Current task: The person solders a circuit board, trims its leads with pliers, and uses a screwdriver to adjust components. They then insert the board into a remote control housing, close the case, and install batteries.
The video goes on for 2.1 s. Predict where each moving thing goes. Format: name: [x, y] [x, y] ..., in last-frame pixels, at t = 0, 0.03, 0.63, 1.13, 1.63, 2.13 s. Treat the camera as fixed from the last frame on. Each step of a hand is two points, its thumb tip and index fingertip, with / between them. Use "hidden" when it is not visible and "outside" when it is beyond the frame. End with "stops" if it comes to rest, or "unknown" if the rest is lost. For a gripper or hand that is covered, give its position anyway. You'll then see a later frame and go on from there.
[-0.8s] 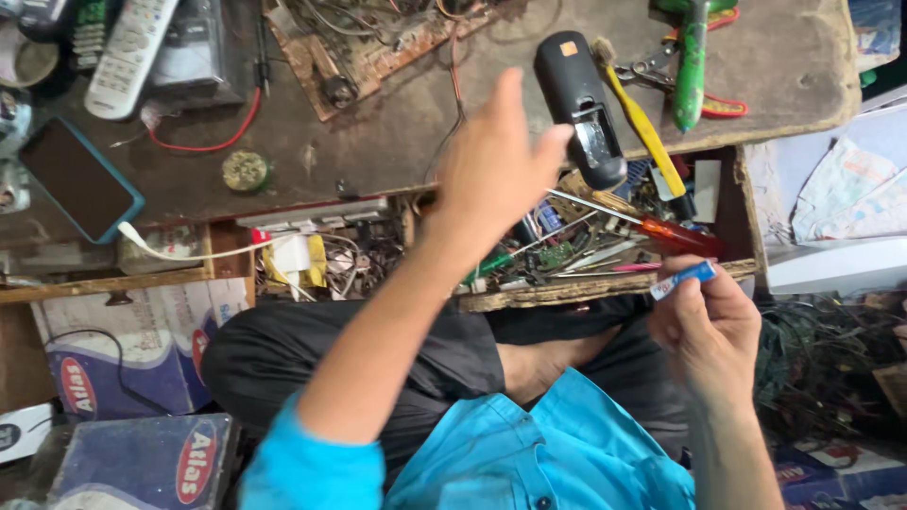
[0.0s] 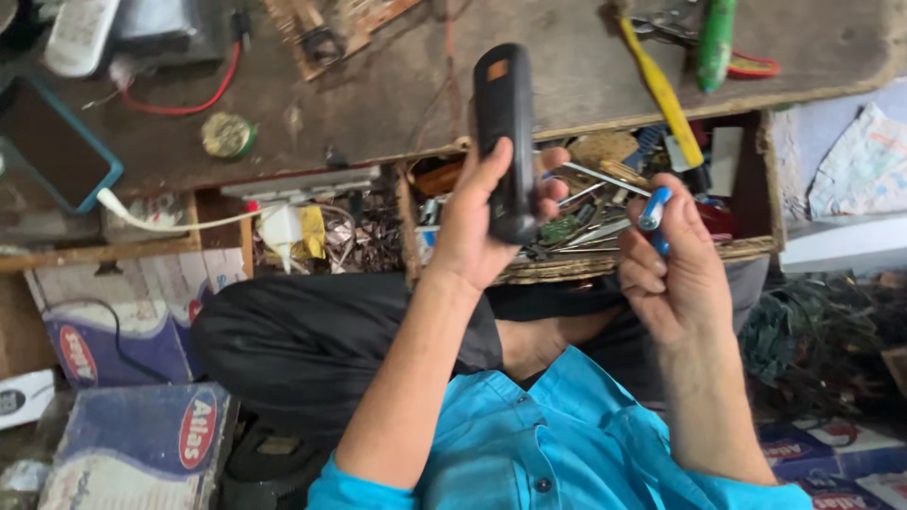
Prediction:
black remote control: [506, 142] [507, 139] [521, 149] [517, 151] [499, 134] [471, 127]
blue battery: [655, 208] [649, 205] [515, 204] [508, 203] [494, 186] [479, 180]
blue battery: [660, 244] [655, 238] [577, 220] [567, 224] [589, 207] [605, 194]
left hand: [496, 139]/[522, 137] [495, 140]/[517, 136] [424, 172]/[530, 128] [430, 177]/[518, 122] [441, 148]/[529, 135] [498, 174]/[480, 124]
right hand: [681, 200]/[664, 180] [678, 194]/[660, 176] [518, 204]/[536, 177] [502, 201]/[531, 186] [525, 236]/[533, 205] [627, 183]/[610, 167]

